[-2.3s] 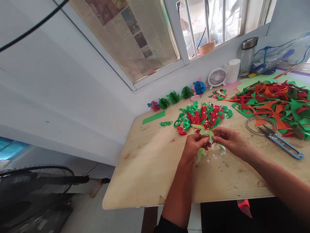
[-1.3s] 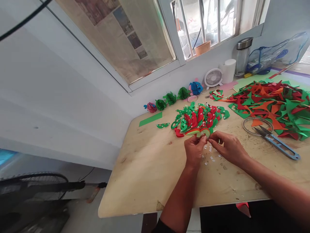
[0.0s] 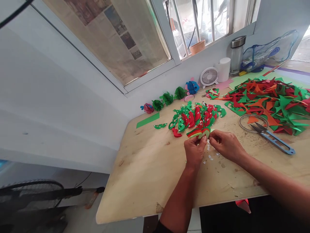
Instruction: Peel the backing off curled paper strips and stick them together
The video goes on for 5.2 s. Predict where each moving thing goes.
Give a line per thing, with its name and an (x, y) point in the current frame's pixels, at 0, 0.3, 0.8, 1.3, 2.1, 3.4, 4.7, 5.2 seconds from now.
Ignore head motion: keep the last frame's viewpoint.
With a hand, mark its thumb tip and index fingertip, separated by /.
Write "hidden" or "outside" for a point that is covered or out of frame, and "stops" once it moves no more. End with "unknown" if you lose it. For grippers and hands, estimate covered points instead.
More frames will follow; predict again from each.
right hand: (211, 139)/(213, 144) (210, 139)/(215, 144) (210, 139)/(213, 144) (212, 137)/(213, 142) (210, 139)/(212, 144) (211, 134)/(209, 136) (212, 136)/(210, 136) (209, 139)/(211, 142)

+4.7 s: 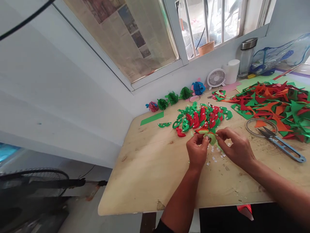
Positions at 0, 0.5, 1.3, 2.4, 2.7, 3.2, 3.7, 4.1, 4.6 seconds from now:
left hand: (208, 137)/(209, 136) (211, 139)/(213, 139) (213, 141)/(215, 140) (212, 140)/(213, 139) (212, 139)/(212, 139) (214, 141)/(214, 142) (218, 142)/(217, 147) (210, 136)/(209, 138) (207, 137)/(209, 141)
right hand: (217, 137)/(215, 138) (214, 141)/(216, 144) (216, 141)/(218, 144) (215, 140)/(217, 144) (217, 141)/(217, 144) (219, 134)/(217, 135) (213, 137)/(211, 137) stops

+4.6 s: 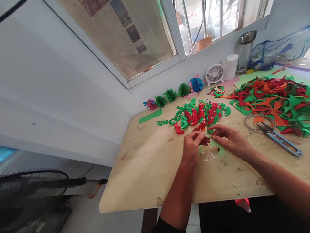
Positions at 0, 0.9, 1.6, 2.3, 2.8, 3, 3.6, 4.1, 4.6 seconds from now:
stack of curled paper strips (light green, orange, red): (207, 133) (207, 132) (209, 133) (209, 133) (209, 133) (208, 132) (200, 133) (196, 133) (196, 133)
left hand: (206, 133)/(208, 137) (208, 134)/(210, 135) (210, 135)/(211, 136) (210, 134)/(212, 136) (211, 135)/(213, 135) (208, 134)/(210, 135) (192, 128)/(193, 131) (185, 128)/(186, 131) (186, 129)/(186, 130)
right hand: (211, 136)/(208, 132) (211, 137)/(212, 141) (214, 137)/(214, 141) (214, 137)/(215, 142) (213, 137)/(216, 142) (214, 137)/(214, 141) (211, 150)/(214, 155) (211, 150)/(217, 158) (212, 139)/(212, 141)

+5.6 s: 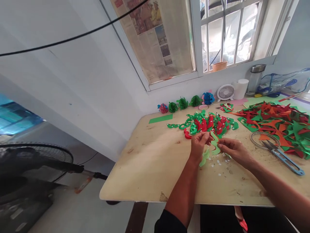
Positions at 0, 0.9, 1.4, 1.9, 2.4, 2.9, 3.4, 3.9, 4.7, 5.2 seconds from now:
stack of curled paper strips (light green, orange, red): (215, 142) (216, 141) (220, 139) (222, 137) (221, 138) (222, 137) (221, 138) stops
single light green curled paper strip: hidden hidden (203, 148) (200, 144) (202, 139) (198, 134) (217, 140) (220, 141) stops
left hand: (210, 134)/(212, 136) (217, 141)/(214, 136) (204, 136)/(204, 137) (199, 141)/(197, 144) (201, 136)/(198, 140) (197, 133)/(194, 136) (215, 139)/(211, 142) (219, 139)/(214, 144) (221, 137)/(216, 143) (221, 137)/(216, 143)
right hand: (217, 146)/(217, 149) (218, 144)/(217, 145) (220, 141)/(223, 146) (224, 138)/(224, 143) (223, 139)/(222, 144) (223, 140)/(222, 144) (223, 141)/(223, 145) stops

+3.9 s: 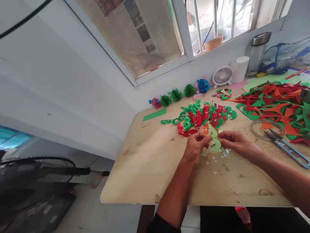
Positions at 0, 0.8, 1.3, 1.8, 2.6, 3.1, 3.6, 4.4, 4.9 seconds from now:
left hand: (213, 137)/(208, 141) (214, 134)/(210, 140) (214, 134)/(210, 140) (214, 134)/(211, 140) (215, 135)/(209, 136) (218, 139)/(213, 131) (218, 141)/(215, 135) stops

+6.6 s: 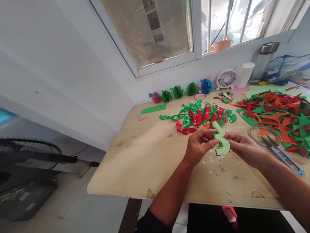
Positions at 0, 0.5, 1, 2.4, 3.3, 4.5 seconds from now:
left hand: (220, 143)/(218, 133) (219, 142)/(218, 135) (219, 142)/(217, 135) (221, 142)/(217, 136) (220, 142)/(216, 136) (214, 137)/(210, 131)

